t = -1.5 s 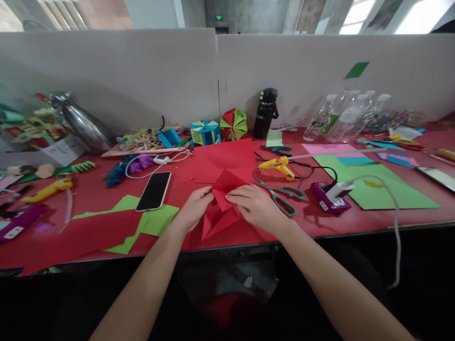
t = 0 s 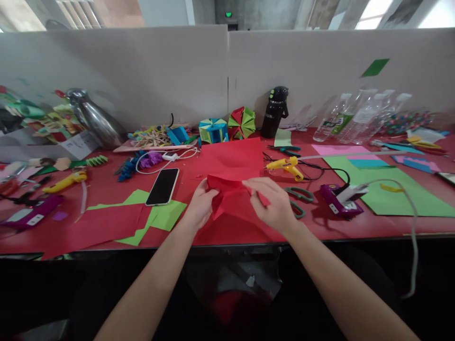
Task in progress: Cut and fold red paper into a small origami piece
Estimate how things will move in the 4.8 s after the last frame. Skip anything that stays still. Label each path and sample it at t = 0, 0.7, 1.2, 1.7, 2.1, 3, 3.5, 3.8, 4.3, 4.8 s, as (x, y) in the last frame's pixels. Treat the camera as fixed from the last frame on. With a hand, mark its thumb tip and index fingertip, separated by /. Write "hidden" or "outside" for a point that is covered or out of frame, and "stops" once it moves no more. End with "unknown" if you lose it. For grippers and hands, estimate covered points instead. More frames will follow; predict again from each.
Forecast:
creased red origami paper: (231, 199) (227, 198) (230, 200) (236, 201) (239, 202) (245, 199) (246, 199) (245, 199) (238, 194) (236, 193)
left hand: (222, 190)/(220, 179) (222, 183)/(216, 179) (226, 185)/(223, 182) (231, 189)/(231, 182) (233, 198)/(235, 181) (236, 200)/(238, 198) (239, 202)/(239, 198) (238, 201)/(240, 200) (232, 193)/(231, 193) (227, 192)/(220, 188)
right hand: (251, 195)/(239, 183) (238, 200)/(244, 192) (242, 199)/(247, 193) (238, 208)/(240, 181) (235, 210)/(238, 178) (242, 193)/(248, 183) (244, 192)/(248, 183) (244, 191)/(248, 184) (244, 206)/(247, 173) (248, 199)/(248, 178)

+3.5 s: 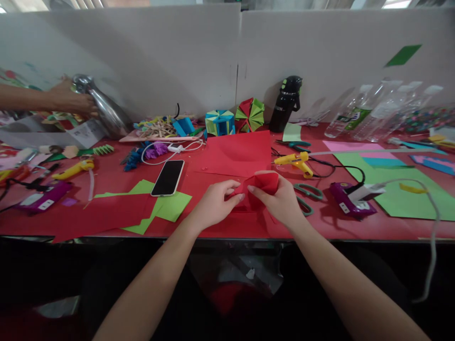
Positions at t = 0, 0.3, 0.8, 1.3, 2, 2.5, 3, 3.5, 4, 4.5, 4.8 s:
creased red origami paper: (253, 193) (253, 193) (245, 187) (243, 187) (245, 190) (243, 190) (254, 187) (248, 187) (248, 195) stops
left hand: (246, 195)/(247, 192) (245, 194)/(247, 194) (239, 186)/(237, 186) (234, 186)/(226, 181) (236, 190)/(231, 191) (234, 188)/(235, 192) (238, 192)/(235, 201) (238, 190)/(234, 197) (237, 196)/(228, 200) (239, 197)/(228, 198) (239, 195)/(230, 195)
right hand: (252, 186)/(255, 177) (252, 185)/(256, 178) (251, 200)/(255, 167) (255, 193)/(256, 171) (255, 187)/(259, 168) (256, 188)/(256, 169) (269, 181)/(264, 174) (264, 180)/(262, 169) (261, 196)/(259, 181) (263, 176)/(261, 181) (255, 200)/(256, 175)

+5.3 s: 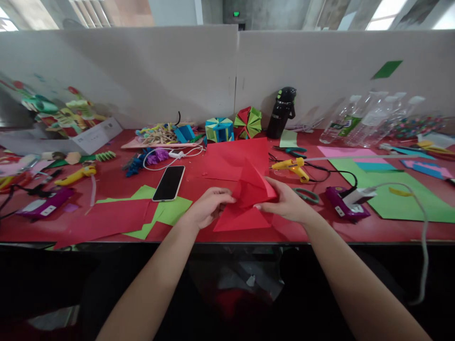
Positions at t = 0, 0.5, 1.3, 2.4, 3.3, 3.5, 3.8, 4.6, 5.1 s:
creased red origami paper: (249, 198) (249, 198) (250, 189) (250, 189) (252, 187) (252, 188) (252, 189) (251, 189) (250, 193)
left hand: (237, 201)/(227, 200) (240, 202)/(229, 201) (237, 193)/(238, 185) (243, 196)/(240, 193) (240, 197)/(241, 189) (240, 197)/(241, 189) (243, 197)/(241, 189) (241, 195)/(238, 190) (244, 199)/(237, 196)
right hand: (254, 206)/(251, 183) (250, 197)/(250, 187) (253, 188)/(257, 181) (254, 188)/(258, 181) (256, 185)/(260, 180) (256, 185)/(259, 180) (255, 186)/(259, 181) (254, 188)/(258, 182) (250, 192)/(253, 185)

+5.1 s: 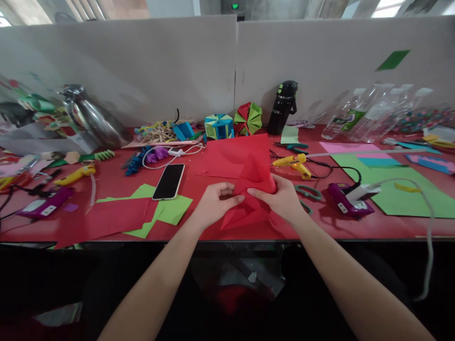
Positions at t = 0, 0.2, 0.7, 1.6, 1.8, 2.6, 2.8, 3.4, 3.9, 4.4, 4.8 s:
left hand: (245, 198)/(237, 194) (246, 195)/(239, 198) (241, 196)/(241, 191) (238, 199)/(238, 191) (237, 197)/(238, 191) (244, 195)/(235, 195) (242, 193)/(233, 193) (240, 192)/(233, 189) (243, 195)/(237, 191) (242, 194)/(237, 193) (238, 191)/(236, 193)
right hand: (250, 190)/(254, 183) (251, 188)/(255, 182) (253, 187)/(258, 182) (252, 189)/(256, 183) (252, 188)/(256, 183) (253, 187)/(256, 179) (259, 188)/(259, 177) (256, 190)/(255, 179) (248, 191)/(251, 180) (249, 191)/(250, 181) (258, 185)/(261, 178)

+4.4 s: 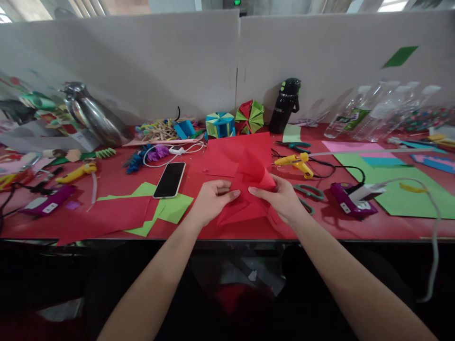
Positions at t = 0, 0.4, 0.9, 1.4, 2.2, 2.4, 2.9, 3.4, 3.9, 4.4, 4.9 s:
creased red origami paper: (249, 189) (247, 186) (246, 188) (238, 177) (240, 190) (239, 192) (238, 193) (240, 194) (240, 193) (246, 194) (248, 189)
left hand: (244, 193)/(239, 191) (240, 190)/(237, 192) (239, 190)/(235, 190) (227, 183)/(217, 178) (230, 193)/(227, 188) (230, 194)/(226, 188) (230, 195)/(225, 194) (228, 194)/(225, 191) (229, 195)/(225, 190) (236, 201)/(231, 193) (237, 205)/(231, 192)
right hand: (250, 190)/(252, 180) (260, 184)/(263, 177) (262, 186)/(262, 172) (268, 188)/(261, 173) (267, 181)/(271, 196) (267, 181)/(272, 196) (262, 189)/(263, 189) (269, 182)/(262, 187) (268, 180)/(260, 182) (252, 195)/(251, 190) (257, 190)/(256, 182)

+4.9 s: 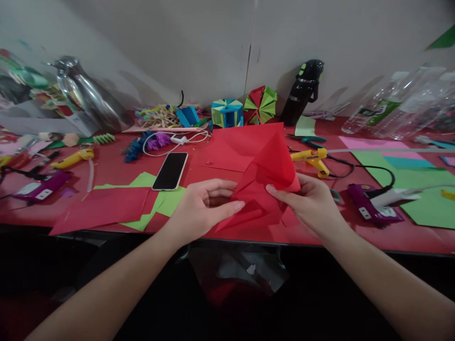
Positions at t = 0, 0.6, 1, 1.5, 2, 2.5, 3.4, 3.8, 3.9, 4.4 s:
creased red origami paper: (259, 188) (255, 192) (251, 194) (250, 193) (250, 193) (248, 193) (246, 194) (245, 194) (246, 195) (248, 191)
left hand: (245, 206)/(238, 190) (246, 200)/(239, 195) (246, 199)/(231, 208) (240, 195)/(229, 204) (241, 199)/(218, 208) (241, 198)/(234, 201) (241, 198)/(236, 197) (240, 199)/(236, 198) (240, 199)/(234, 198) (238, 198)/(226, 201)
right hand: (269, 189)/(268, 179) (266, 195)/(266, 184) (265, 195)/(266, 184) (274, 194)/(272, 179) (276, 203)/(276, 198) (275, 195)/(280, 198) (280, 190)/(274, 191) (276, 189)/(268, 184) (270, 194)/(265, 187) (269, 197)/(265, 188)

